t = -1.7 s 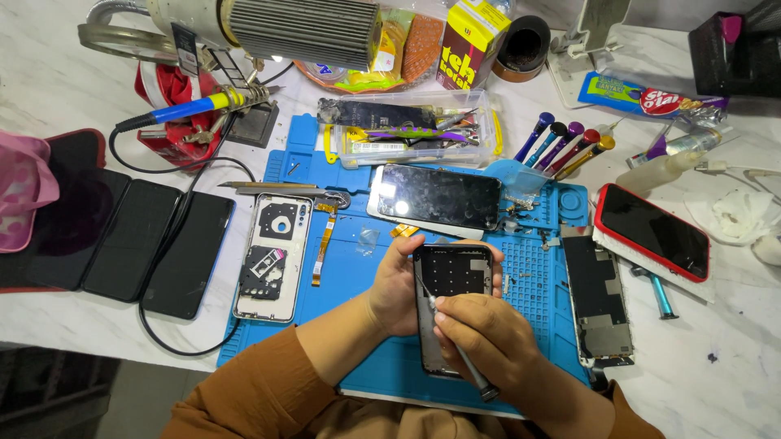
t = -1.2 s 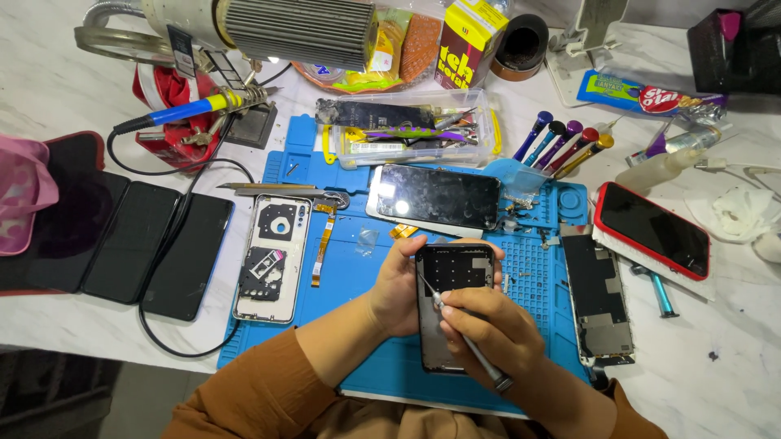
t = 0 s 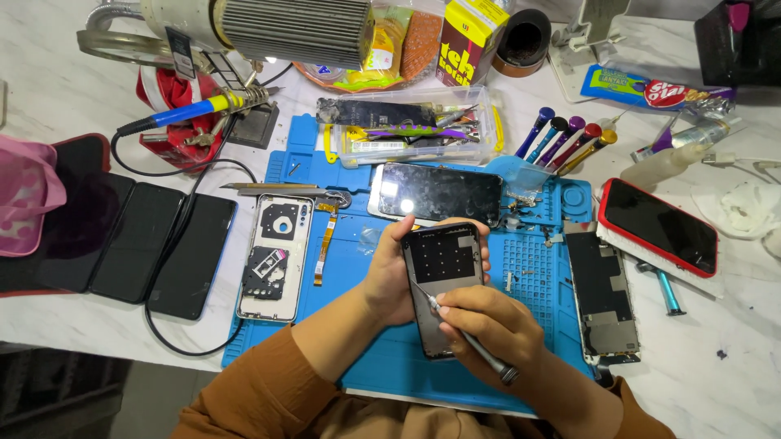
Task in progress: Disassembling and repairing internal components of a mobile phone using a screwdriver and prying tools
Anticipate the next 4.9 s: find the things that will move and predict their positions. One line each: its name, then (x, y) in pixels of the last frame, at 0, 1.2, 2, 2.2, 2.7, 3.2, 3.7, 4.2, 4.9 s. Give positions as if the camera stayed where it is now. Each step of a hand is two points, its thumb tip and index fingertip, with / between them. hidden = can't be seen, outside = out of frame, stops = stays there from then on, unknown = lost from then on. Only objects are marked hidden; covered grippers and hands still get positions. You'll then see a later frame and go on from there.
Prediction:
opened phone chassis with circuit board: (444, 287) (418, 257) stops
silver precision screwdriver: (470, 339) (470, 351) (463, 345) (460, 344) (470, 356) (476, 358) (477, 360) (477, 356) (474, 354)
left hand: (412, 215)/(484, 233) (367, 184)/(444, 190) (378, 186)/(447, 189) (381, 188)/(450, 196) stops
right hand: (446, 326)/(442, 317) (441, 335)/(437, 337) (440, 336)/(435, 327) (439, 334)/(426, 318) (440, 333)/(435, 334) (444, 336)/(438, 340) (446, 344)/(440, 349) stops

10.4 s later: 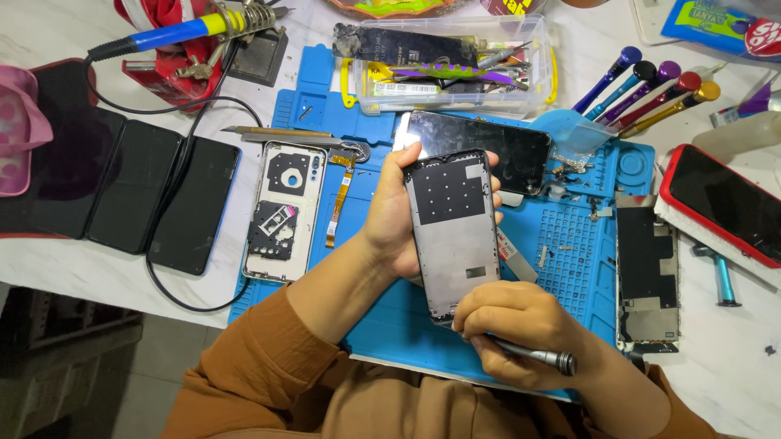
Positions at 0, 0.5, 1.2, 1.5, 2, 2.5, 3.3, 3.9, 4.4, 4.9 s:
opened phone chassis with circuit board: (453, 233) (453, 232) (453, 234) (453, 233) (453, 234) (454, 234) (452, 232) (455, 238) (459, 241) (463, 252)
silver precision screwdriver: (516, 349) (510, 351) (516, 350) (512, 351) (515, 343) (514, 344) (514, 343) (556, 340) (578, 279) (540, 319)
right hand: (475, 327)/(469, 341) (467, 323)/(465, 335) (475, 331)/(466, 341) (468, 327)/(463, 338) (475, 325)/(468, 335) (471, 329)/(465, 335) (472, 324)/(468, 334) (514, 324)/(505, 346) (536, 253)/(543, 239) (511, 289)/(515, 280)

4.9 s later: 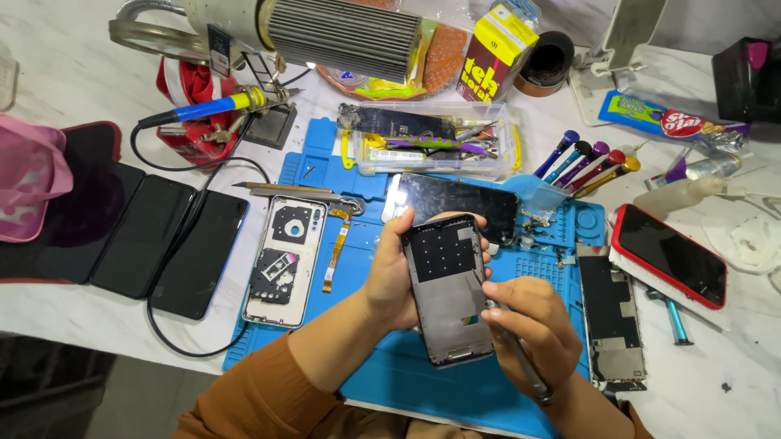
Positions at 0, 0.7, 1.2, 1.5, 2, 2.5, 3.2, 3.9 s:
opened phone chassis with circuit board: (449, 290) (443, 282) (435, 272) (432, 268) (432, 291) (426, 292) (468, 242) (455, 257)
silver precision screwdriver: (515, 345) (529, 337) (567, 277) (561, 261) (515, 284) hidden hidden hidden
left hand: (413, 208)/(482, 223) (408, 205)/(470, 213) (399, 189)/(458, 201) (394, 185)/(453, 195) (389, 196)/(465, 213) (398, 223)/(469, 223) (400, 191)/(433, 188) (466, 258)/(443, 195)
right hand: (490, 320)/(493, 312) (500, 296)/(502, 291) (539, 271)/(524, 280) (544, 251)/(537, 269) (503, 270)/(506, 274) (504, 266)/(494, 269) (501, 276)/(492, 272) (459, 297)/(477, 286)

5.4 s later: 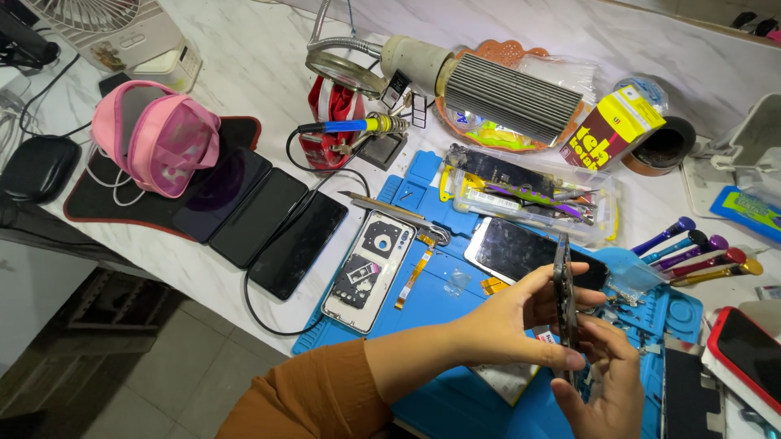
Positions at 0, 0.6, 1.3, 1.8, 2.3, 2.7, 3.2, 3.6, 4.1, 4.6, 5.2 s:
opened phone chassis with circuit board: (566, 311) (566, 310) (567, 310) (568, 311) (565, 316) (542, 296) (463, 229) (493, 245) (494, 250) (493, 246) (508, 264)
white phone battery with yellow edge: (508, 374) (508, 374) (508, 374) (508, 374) (508, 374) (508, 374) (498, 367) (494, 364) (496, 370) (517, 391) (606, 382)
left hand: (574, 363)/(590, 271) (574, 362)/(587, 270) (574, 364)/(587, 271) (573, 366)/(589, 271) (555, 342)/(574, 259) (494, 269)/(555, 242) (406, 191)/(489, 184) (450, 209)/(518, 203) (453, 206)/(522, 207) (450, 203)/(524, 209) (473, 218)/(553, 247)
right hand: (560, 377)/(589, 323) (558, 377)/(590, 321) (558, 376)/(590, 321) (558, 379)/(592, 321) (559, 381)/(609, 326) (547, 389)/(592, 328) (506, 385)/(522, 352) (497, 387)/(508, 344) (495, 398)/(504, 342) (532, 390)/(528, 382) (648, 369)/(635, 361)

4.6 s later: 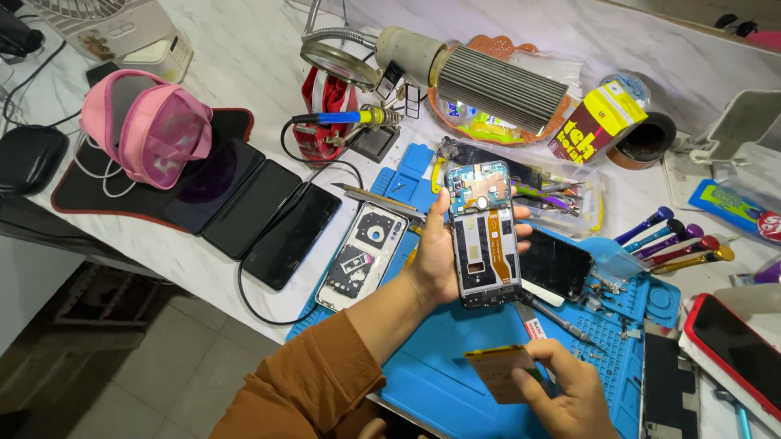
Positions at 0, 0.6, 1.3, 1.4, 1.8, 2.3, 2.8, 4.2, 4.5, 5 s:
opened phone chassis with circuit board: (483, 233) (497, 250) (507, 267) (507, 271) (512, 280) (522, 289) (551, 273) (516, 244) (515, 252) (528, 279)
silver precision screwdriver: (561, 321) (561, 321) (561, 321) (561, 321) (561, 321) (561, 321) hidden (558, 321) (570, 313) (598, 331)
white phone battery with yellow edge: (505, 373) (590, 363) (632, 343) (617, 330) (612, 333) (527, 366) (545, 348) (481, 361) stops
left hand: (443, 191)/(513, 197) (464, 205)/(540, 234) (476, 218)/(553, 248) (475, 220)/(556, 255) (502, 236)/(551, 257) (513, 241)/(557, 255) (539, 281)/(547, 267) (508, 237)/(513, 216) (520, 242)/(518, 215) (538, 277)/(533, 245)
right hand: (519, 370)/(515, 362) (627, 348)/(616, 341) (659, 320)/(617, 312) (666, 320)/(627, 312) (641, 327)/(605, 307) (542, 346)/(522, 329) (562, 341)/(548, 310) (558, 333)/(558, 317) (577, 325)/(572, 315) (585, 325)/(576, 335)

